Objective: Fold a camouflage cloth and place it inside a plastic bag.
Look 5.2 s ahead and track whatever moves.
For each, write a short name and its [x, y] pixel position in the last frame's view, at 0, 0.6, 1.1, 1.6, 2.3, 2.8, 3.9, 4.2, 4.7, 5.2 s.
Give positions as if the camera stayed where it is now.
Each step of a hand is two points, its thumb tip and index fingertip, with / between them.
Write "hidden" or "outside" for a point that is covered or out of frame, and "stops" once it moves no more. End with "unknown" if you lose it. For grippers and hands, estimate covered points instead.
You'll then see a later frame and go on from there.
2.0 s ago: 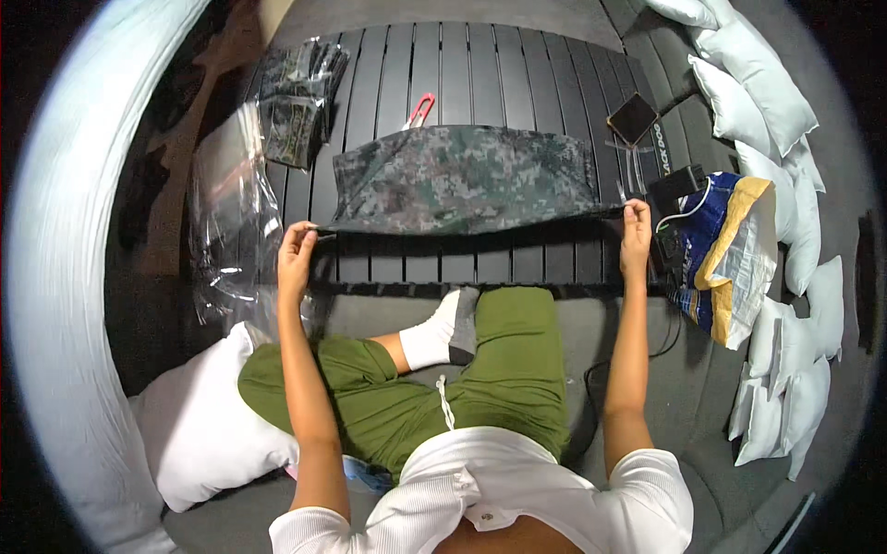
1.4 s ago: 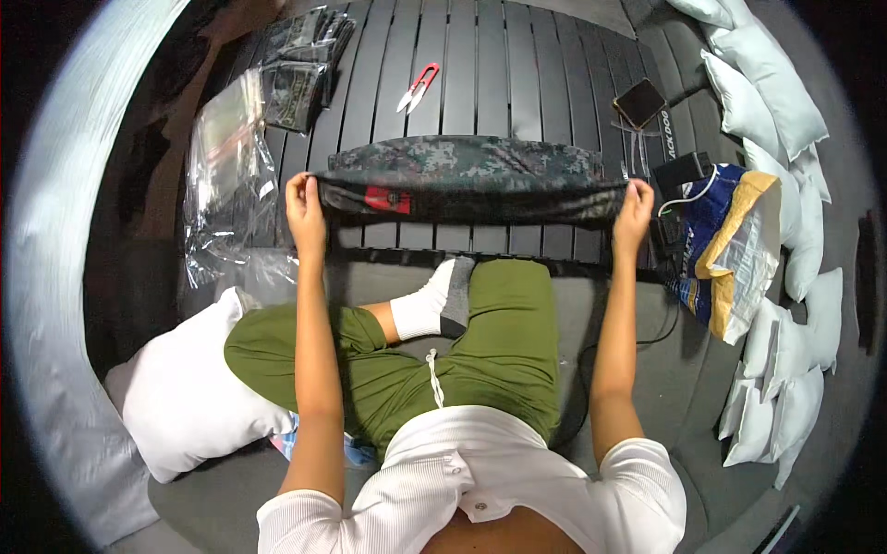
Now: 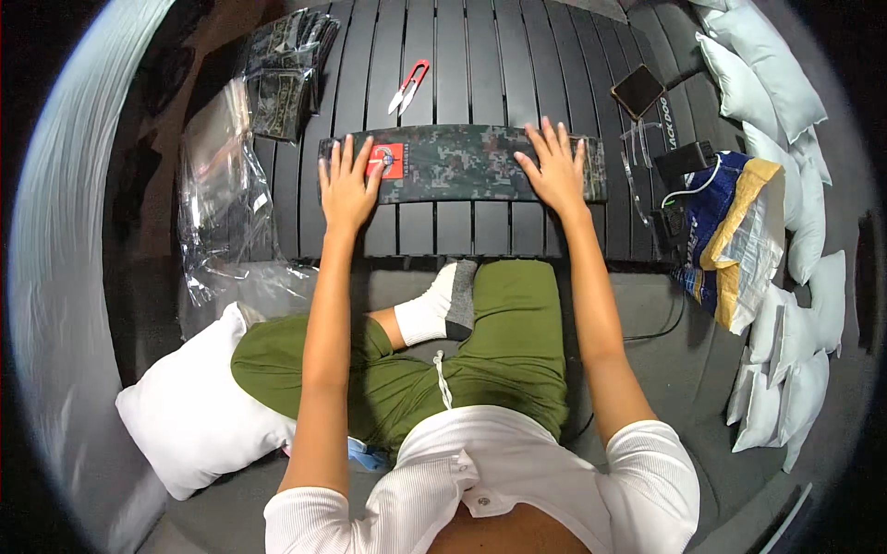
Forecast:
camouflage cloth: [460, 163] [468, 164] [466, 161] [461, 165] [591, 113] [483, 183] [466, 201] stops
left hand: [384, 167]/[370, 139] [368, 164]/[350, 137] [371, 169]/[355, 142] [526, 161]/[523, 149] [574, 63]/[608, 72] [334, 183]/[359, 178] [339, 186]/[329, 176] [324, 184]/[322, 182] [325, 183]/[315, 180] [372, 202]/[362, 176]
right hand: [525, 154]/[539, 126] [627, 154]/[626, 153] [584, 176]/[609, 172] [571, 161]/[581, 155] [634, 242]/[548, 196] [619, 193]/[606, 172] [604, 190]/[607, 180] [605, 176]/[606, 171] [608, 172]/[614, 156] [552, 193]/[561, 165]

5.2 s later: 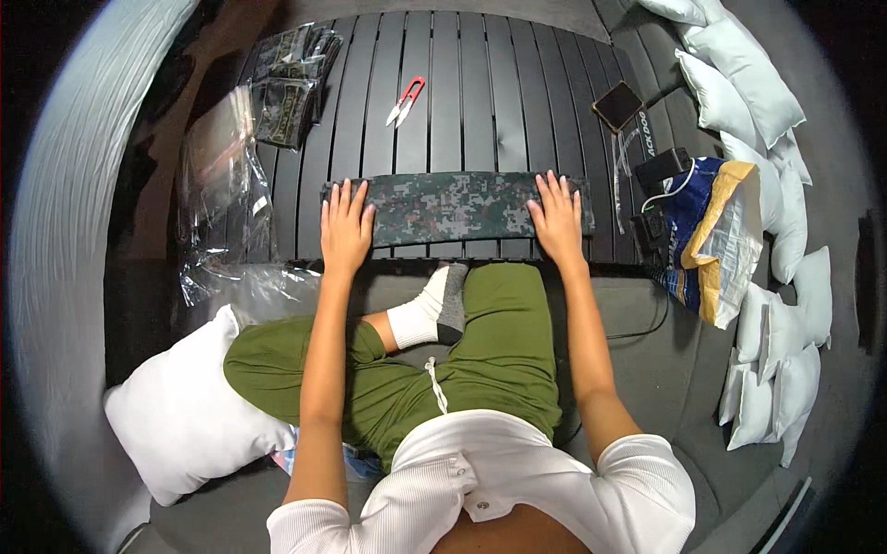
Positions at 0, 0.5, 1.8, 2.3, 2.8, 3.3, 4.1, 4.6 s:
camouflage cloth: [455, 206] [467, 210] [402, 209] [393, 209] [379, 212] [403, 213] stops
left hand: [372, 208]/[364, 182] [366, 210]/[343, 178] [346, 200]/[338, 196] [326, 211]/[320, 200] [448, 276]/[444, 241] [439, 278]/[441, 246] [379, 224]/[385, 231] [366, 202]/[364, 210]
right hand: [541, 202]/[549, 176] [579, 220]/[597, 220] [449, 332]/[449, 292] [445, 316]/[434, 291] [456, 199]/[437, 175] [489, 257]/[470, 230] [427, 203]/[426, 202] [416, 177]/[425, 177]

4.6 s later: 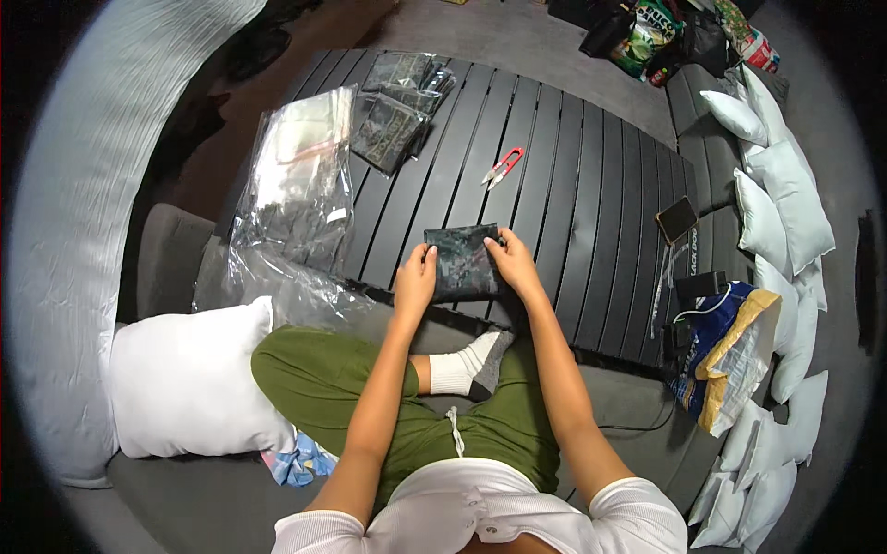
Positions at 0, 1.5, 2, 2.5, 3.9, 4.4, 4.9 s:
camouflage cloth: [462, 263] [458, 256] [471, 271] [493, 264] [491, 263] [493, 258] [514, 268]
small clear plastic bag: hidden hidden hidden hidden [297, 188] [381, 256] [413, 309]
left hand: [433, 248]/[426, 254] [439, 298]/[446, 270] [445, 253]/[443, 225] [472, 237]/[470, 216] [312, 201]/[310, 194] [327, 275]/[334, 270] [380, 315]/[363, 294]
right hand: [485, 238]/[490, 240] [485, 299]/[475, 275] [506, 265]/[504, 238] [532, 246]/[538, 229] [505, 301]/[514, 272] [441, 294]/[430, 259] [484, 302]/[487, 290]

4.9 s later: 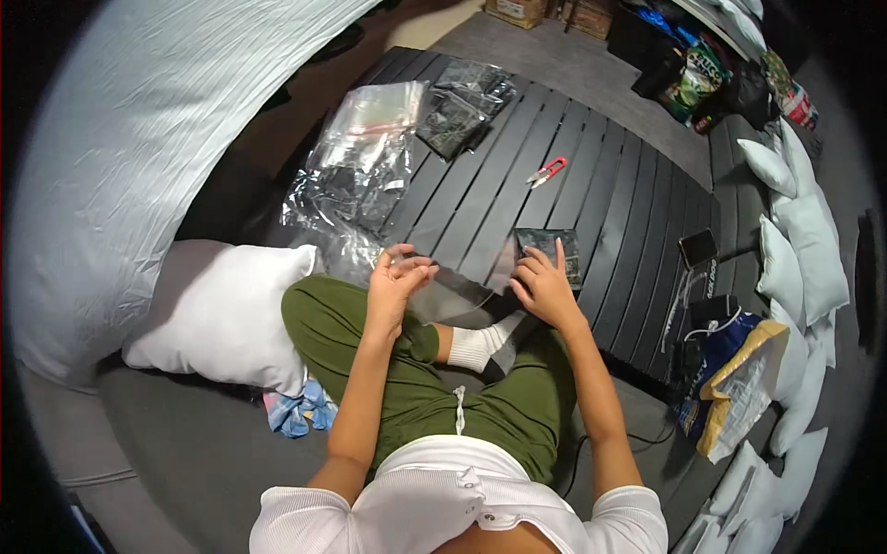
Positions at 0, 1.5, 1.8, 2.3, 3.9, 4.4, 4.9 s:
small clear plastic bag: [455, 270] [529, 335] [586, 348] [540, 344] [650, 507] [648, 486] [647, 486]
left hand: [425, 267]/[413, 249] [517, 332]/[514, 303] [520, 356]/[517, 315] [506, 312]/[508, 302] [302, 466]/[288, 447] [262, 421]/[255, 412] [285, 447]/[276, 431]
right hand: [517, 283]/[521, 273] [548, 345]/[541, 321] [567, 347]/[573, 330] [567, 347]/[564, 333] [634, 493]/[654, 502] [627, 479]/[646, 480] [628, 481]/[647, 483]

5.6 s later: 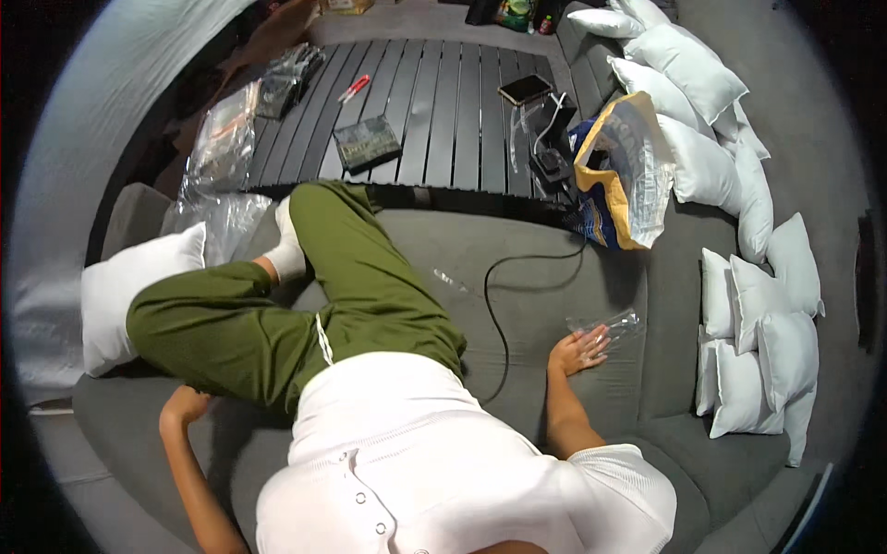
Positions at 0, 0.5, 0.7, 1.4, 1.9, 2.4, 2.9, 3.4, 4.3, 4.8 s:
small clear plastic bag: [608, 332] [606, 332] [605, 332] [605, 334] [604, 335] [606, 340] [606, 340] [618, 342] [506, 53] [331, 86]
left hand: [211, 394]/[210, 391] [210, 394]/[203, 394] [211, 393]/[200, 395] [209, 397]/[203, 392] [209, 387]/[206, 383] [220, 391]/[216, 387] [211, 398]/[204, 389] [281, 167]/[281, 174] [292, 88]/[304, 91] [342, 114]/[306, 72]

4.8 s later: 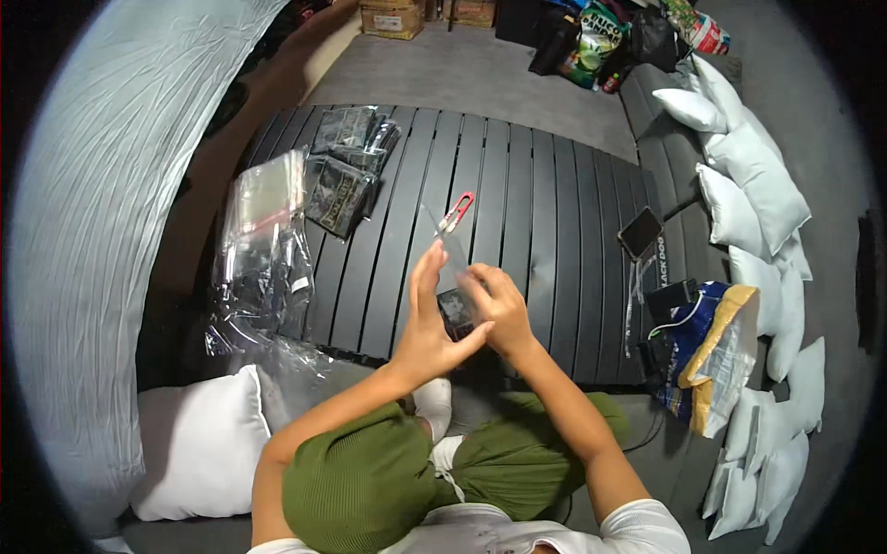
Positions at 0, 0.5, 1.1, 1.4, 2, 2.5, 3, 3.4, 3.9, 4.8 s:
camouflage cloth: [460, 312] [460, 312] [466, 322] [465, 322] [470, 328] [464, 328] [457, 332] [452, 342] [456, 329] [459, 320]
small clear plastic bag: [455, 256] [460, 258] [408, 269] [383, 267] [389, 270] [386, 272] [399, 279] [415, 283] [432, 278] [439, 282]
left hand: [483, 328]/[431, 248] [435, 307]/[469, 276] [397, 304]/[423, 277] [403, 294]/[407, 280] [416, 281]/[413, 275] [420, 278]/[418, 275] [441, 296]/[432, 283] [454, 297]/[445, 284] [457, 301]/[455, 286] [477, 301]/[473, 286]
right hand: [470, 299]/[465, 277] [465, 299]/[453, 278] [487, 305]/[505, 290] [481, 305]/[497, 290] [484, 306]/[492, 290] [472, 313]/[467, 309] [455, 314]/[449, 311] [444, 315]/[435, 317] [460, 301]/[451, 306] [466, 295]/[456, 296]

